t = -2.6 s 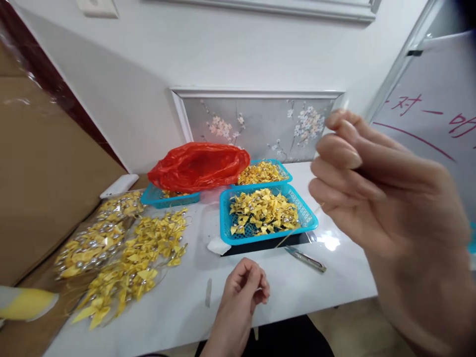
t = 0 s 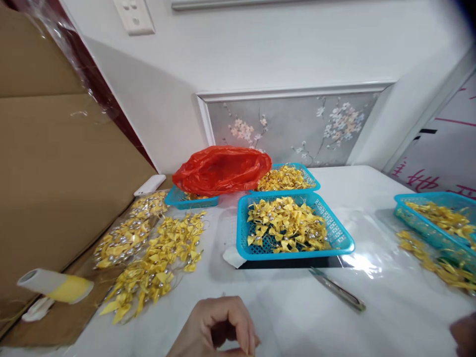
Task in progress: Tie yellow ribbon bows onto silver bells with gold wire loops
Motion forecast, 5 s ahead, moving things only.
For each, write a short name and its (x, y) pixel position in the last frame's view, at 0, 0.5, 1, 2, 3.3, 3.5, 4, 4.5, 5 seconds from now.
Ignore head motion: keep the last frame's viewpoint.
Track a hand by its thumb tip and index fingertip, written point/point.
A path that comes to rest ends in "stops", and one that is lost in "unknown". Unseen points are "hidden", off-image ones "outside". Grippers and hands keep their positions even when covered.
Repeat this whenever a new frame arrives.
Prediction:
metal thread snips: (337, 289) (335, 283) (347, 281) (359, 291) stops

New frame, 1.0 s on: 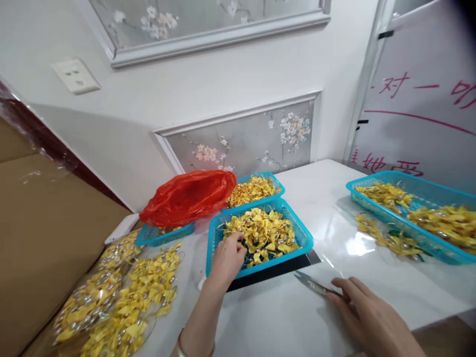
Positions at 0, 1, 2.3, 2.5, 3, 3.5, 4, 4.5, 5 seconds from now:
metal thread snips: (320, 287) (334, 295) stops
right hand: (332, 291)/(330, 287) outside unknown

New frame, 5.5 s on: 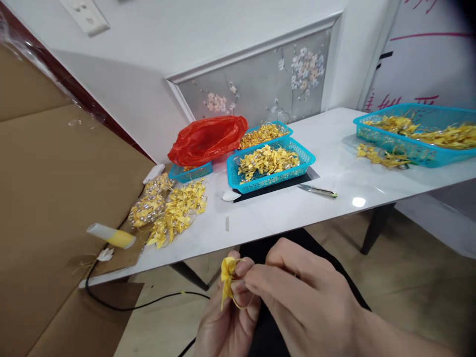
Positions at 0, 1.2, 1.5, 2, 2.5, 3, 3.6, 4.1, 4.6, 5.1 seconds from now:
yellow ribbon bow with silver bell: (228, 277) (250, 281) (255, 287) (260, 300) (263, 295) (265, 296) (267, 299) (267, 302) (266, 299) (269, 293)
left hand: (239, 282)/(224, 259) (241, 271)/(240, 262) (246, 276)/(248, 264) (250, 298)/(254, 283) (260, 306)/(262, 287) (263, 305)/(266, 285) (266, 307)/(273, 287) (268, 311)/(277, 291) (264, 310)/(269, 286) (267, 307)/(262, 288)
right hand: (258, 283)/(246, 302) (274, 272)/(260, 286) (268, 277)/(264, 294) (273, 281)/(269, 294) (277, 281)/(272, 294) (280, 282)/(273, 295) (275, 288)/(269, 299) (275, 292)/(260, 300) (279, 288)/(261, 299) (277, 289)/(266, 301)

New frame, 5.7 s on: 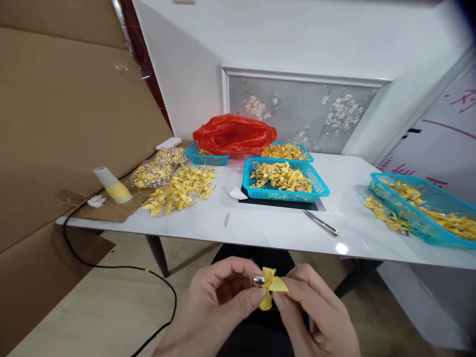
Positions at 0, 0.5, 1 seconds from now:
left hand: (270, 286)/(264, 282) (270, 289)/(262, 282) (281, 295)/(267, 290)
right hand: (278, 291)/(264, 293) (280, 285)/(276, 297) (285, 283)/(280, 271)

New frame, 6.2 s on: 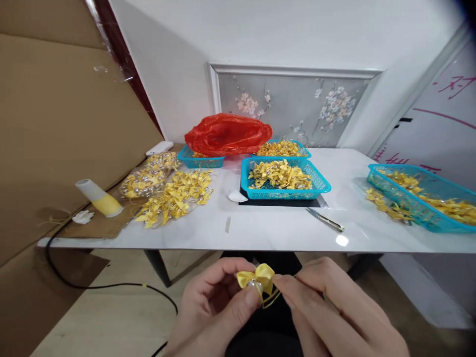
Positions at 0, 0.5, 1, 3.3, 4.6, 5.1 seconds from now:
left hand: (266, 281)/(256, 270) (271, 286)/(258, 275) (269, 287)/(257, 280) unknown

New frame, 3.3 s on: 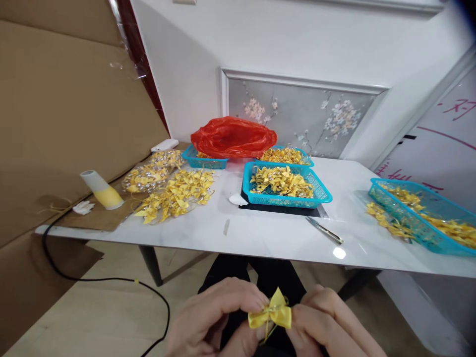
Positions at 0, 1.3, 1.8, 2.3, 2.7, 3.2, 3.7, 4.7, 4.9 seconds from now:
yellow ribbon bow with silver bell: hidden hidden hidden (272, 310) (277, 309) (288, 313) (280, 298) (284, 338) (282, 328)
needle with gold thread: hidden hidden hidden (298, 299) (258, 333) (268, 338) (262, 326) (280, 291) (298, 299)

